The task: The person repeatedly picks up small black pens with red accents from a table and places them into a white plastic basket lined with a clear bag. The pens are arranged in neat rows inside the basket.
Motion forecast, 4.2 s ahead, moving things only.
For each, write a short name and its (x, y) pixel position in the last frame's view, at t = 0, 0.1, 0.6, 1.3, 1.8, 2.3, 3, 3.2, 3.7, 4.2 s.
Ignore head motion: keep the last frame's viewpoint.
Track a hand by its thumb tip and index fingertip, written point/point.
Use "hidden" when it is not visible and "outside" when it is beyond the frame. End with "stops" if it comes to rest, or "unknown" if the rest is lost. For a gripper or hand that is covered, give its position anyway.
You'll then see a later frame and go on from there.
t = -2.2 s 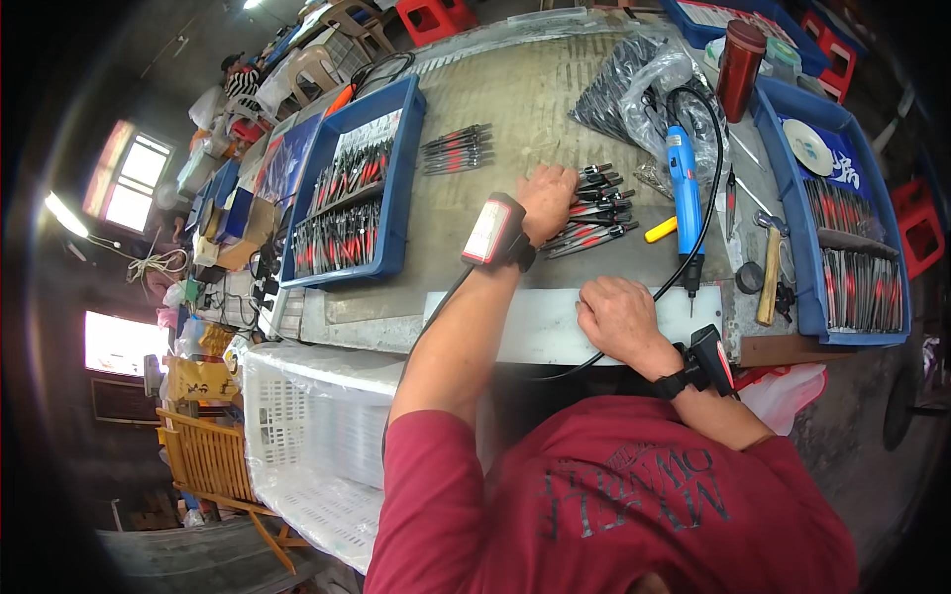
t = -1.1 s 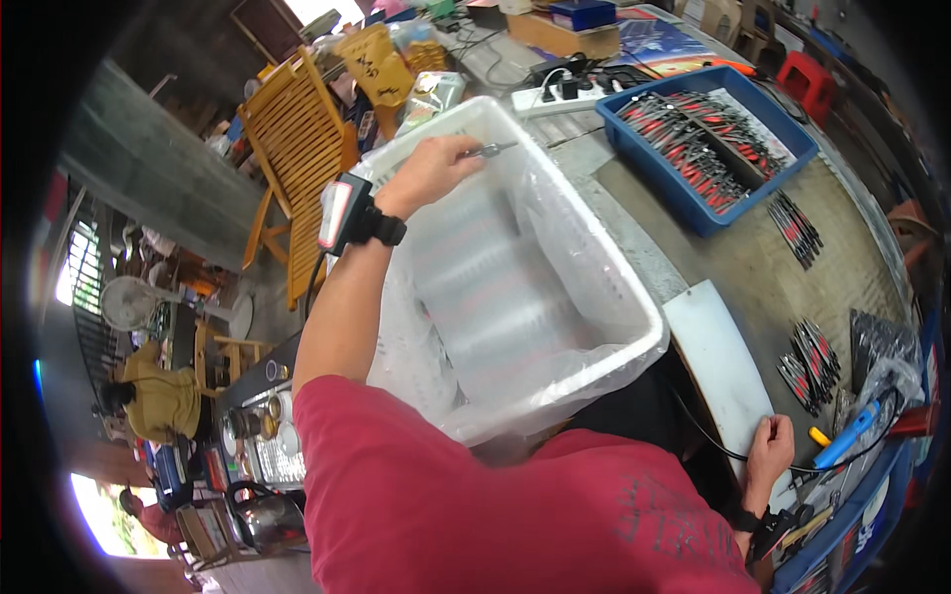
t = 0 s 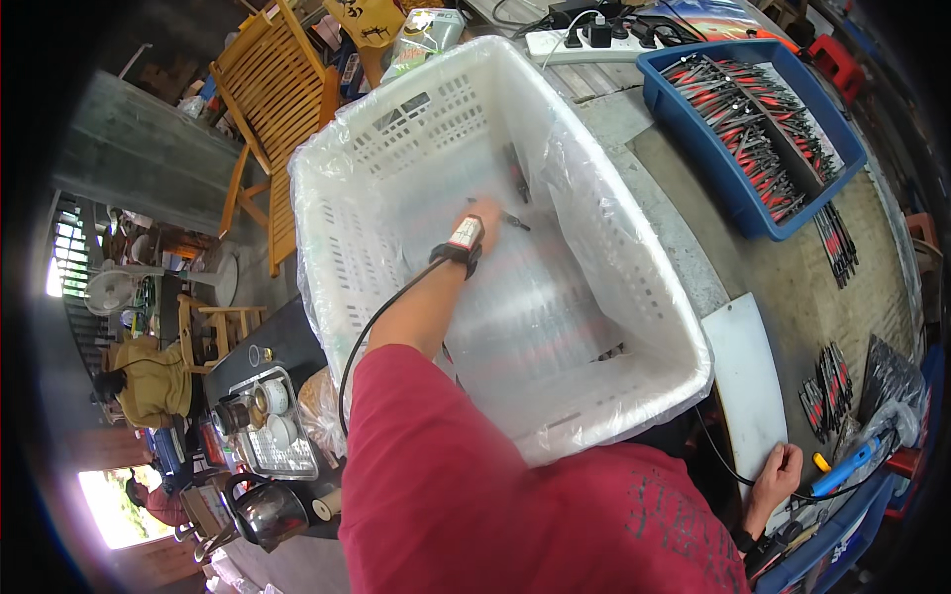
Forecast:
black pen with red accents: (499, 215) (498, 215) (498, 211) (511, 179) stops
left hand: (494, 220)/(496, 214) (506, 220)/(496, 221) (509, 212)/(504, 221) (513, 185)/(502, 193) (512, 185)/(505, 197) (512, 183)/(506, 196) (502, 167)/(494, 174) (505, 116)/(501, 124) (880, 340)/(893, 335) (820, 393)/(826, 385)

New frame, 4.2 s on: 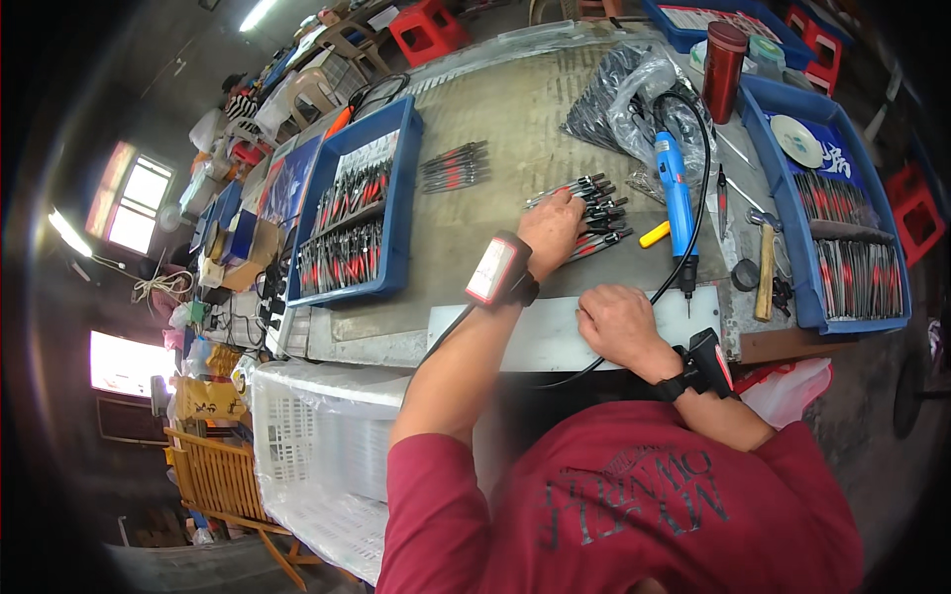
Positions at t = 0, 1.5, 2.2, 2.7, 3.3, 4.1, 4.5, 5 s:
black pen with red accents: (565, 211) (290, 441) (363, 433) (365, 435) (360, 434) (352, 410) stops
left hand: (580, 224)/(576, 213) (303, 441)/(299, 434) (377, 436)/(377, 427) (373, 423)/(381, 435) (373, 426)/(380, 432) (360, 406)/(369, 418) stops
right hand: (587, 312)/(593, 313) (609, 291)/(619, 291) (618, 286)/(630, 286) (623, 283)/(635, 283) stops

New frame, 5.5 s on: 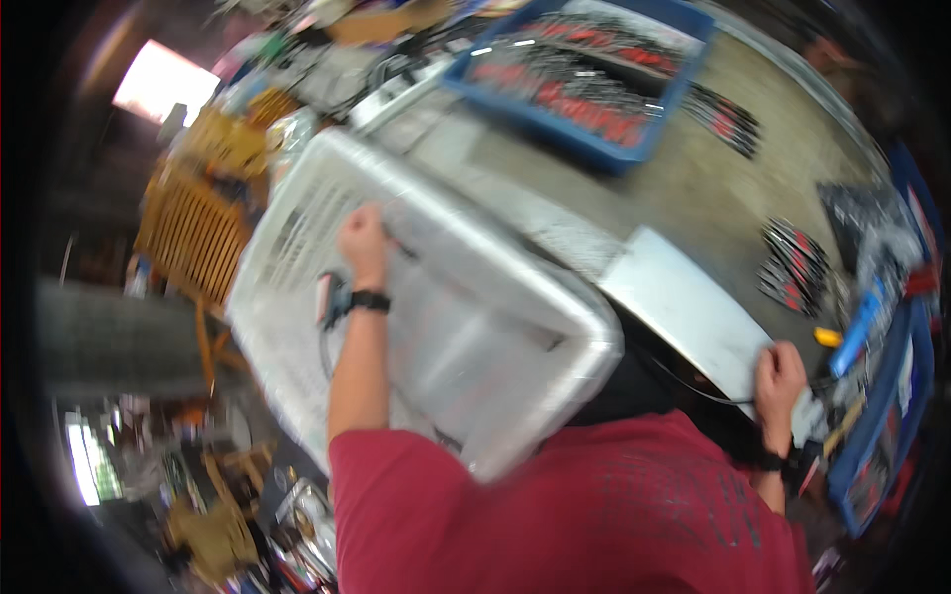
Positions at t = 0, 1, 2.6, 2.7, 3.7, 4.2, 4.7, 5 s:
black pen with red accents: hidden (791, 259) (345, 250) (346, 249) (389, 269) (396, 256) (401, 246) (400, 247)
left hand: (370, 204)/(377, 218) (788, 283)/(796, 276) (333, 238)/(335, 246) (335, 241)/(339, 248) (390, 273)/(388, 283) (394, 254)/(403, 271) (402, 252)/(407, 263) (402, 251)/(407, 262)
right hand: (768, 354)/(772, 357) (752, 344)/(753, 349) (768, 338)/(773, 343) (769, 339)/(773, 345) (775, 342)/(779, 347) stops

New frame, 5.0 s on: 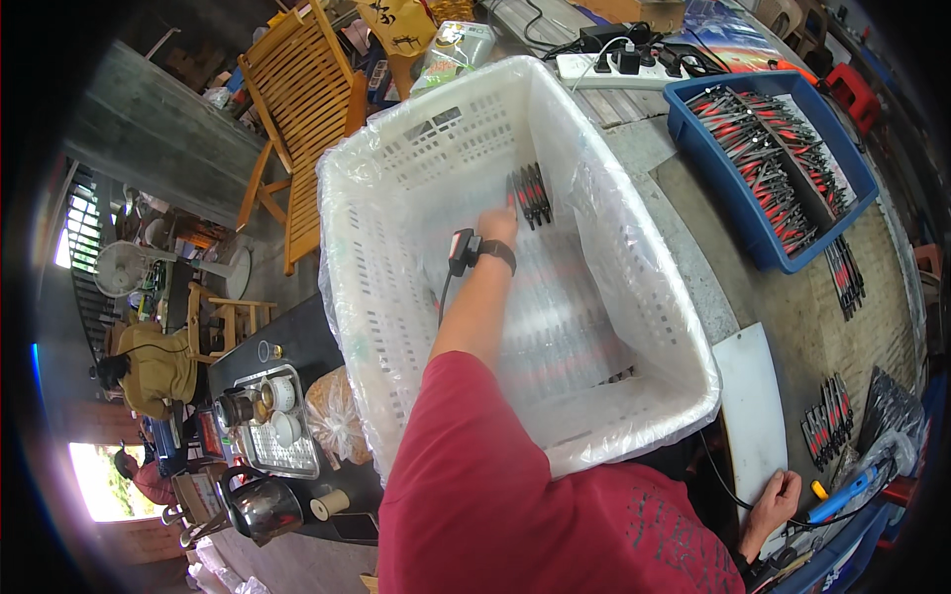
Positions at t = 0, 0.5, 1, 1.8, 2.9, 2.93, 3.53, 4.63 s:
black pen with red accents: hidden hidden hidden hidden (845, 406) (845, 406) (846, 405) (458, 171)
left hand: (511, 207)/(510, 220) (513, 206)/(512, 219) (514, 210)/(512, 221) (516, 201)/(506, 210) (821, 421)/(828, 415) (821, 421)/(827, 415) (833, 422)/(842, 424) (454, 163)/(455, 171)

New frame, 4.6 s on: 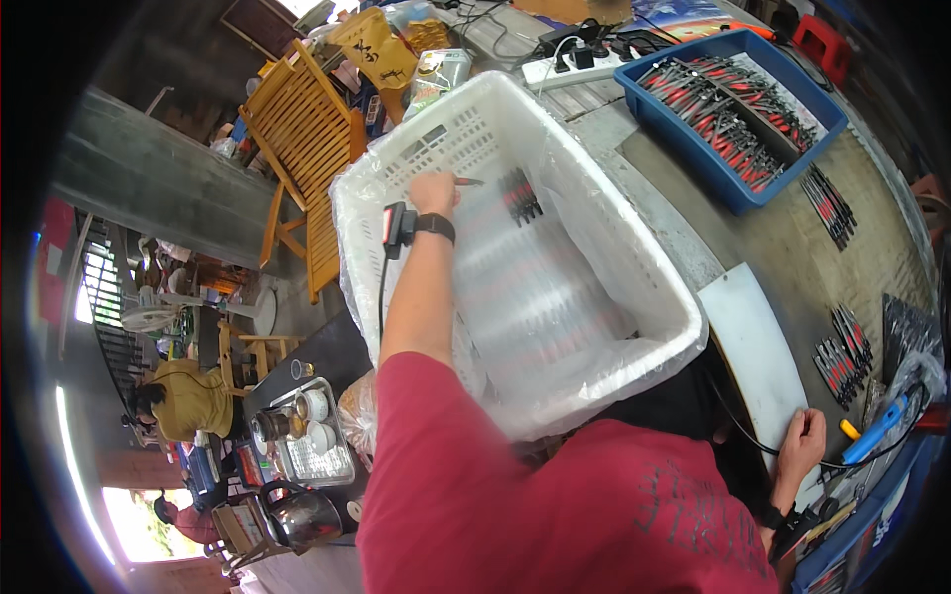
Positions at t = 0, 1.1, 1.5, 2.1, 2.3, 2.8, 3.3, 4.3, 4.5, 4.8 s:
black pen with red accents: (453, 181) (494, 214) (502, 209) stops
black pen with red accents: hidden hidden hidden hidden hidden hidden (861, 334) (849, 316) (852, 313) (898, 290)
left hand: (448, 175)/(450, 182) (499, 219)/(494, 229) (506, 219)/(498, 227) (509, 218)/(503, 224) (508, 219)/(505, 225) (486, 200)/(484, 204) (701, 120)/(701, 107) (844, 328)/(846, 324) (847, 327)/(848, 323) (890, 290)/(905, 270)
right hand: (802, 413)/(803, 421) (806, 421)/(806, 427) (806, 421)/(806, 429) (806, 423)/(807, 431) (806, 423)/(806, 430) (804, 418)/(803, 426) (792, 414)/(793, 420) stops

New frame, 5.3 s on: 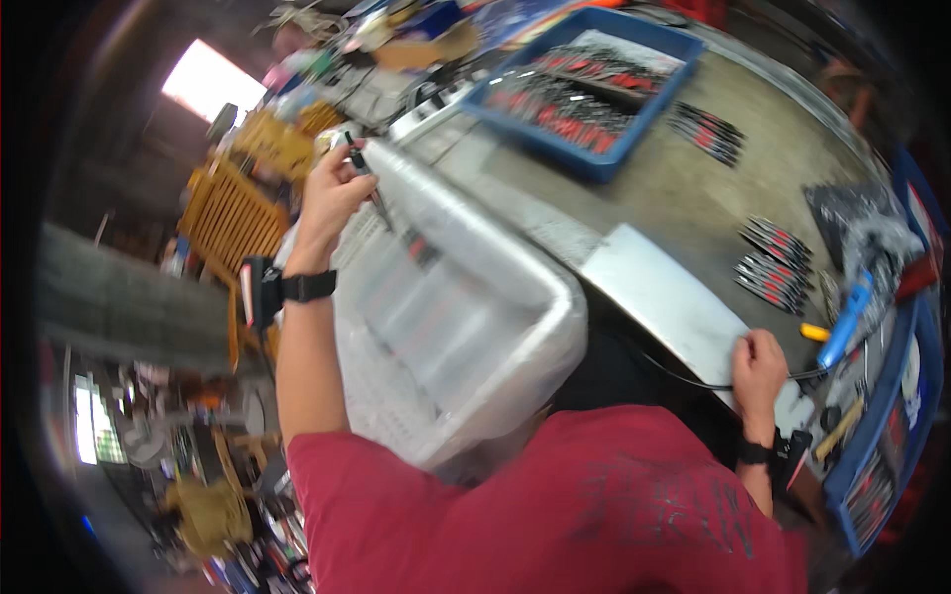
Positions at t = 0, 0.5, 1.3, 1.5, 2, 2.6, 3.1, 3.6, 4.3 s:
black pen with red accents: (367, 180) (374, 252) (399, 269) (403, 269) (413, 266) (416, 258) (417, 259) hidden hidden
left hand: (372, 176)/(368, 150) (364, 244)/(365, 247) (398, 270)/(401, 274) (402, 272)/(405, 282) (415, 269)/(419, 280) (419, 262)/(419, 270) (417, 264)/(417, 270) (376, 223)/(384, 226) (779, 196)/(781, 180)
right hand: (744, 342)/(748, 344) (757, 338)/(762, 344) (763, 341)/(768, 348) (763, 341)/(769, 348) (764, 341)/(768, 349) (764, 341)/(770, 349) (763, 344)/(768, 351) (753, 343)/(756, 348) (733, 342)/(736, 346)

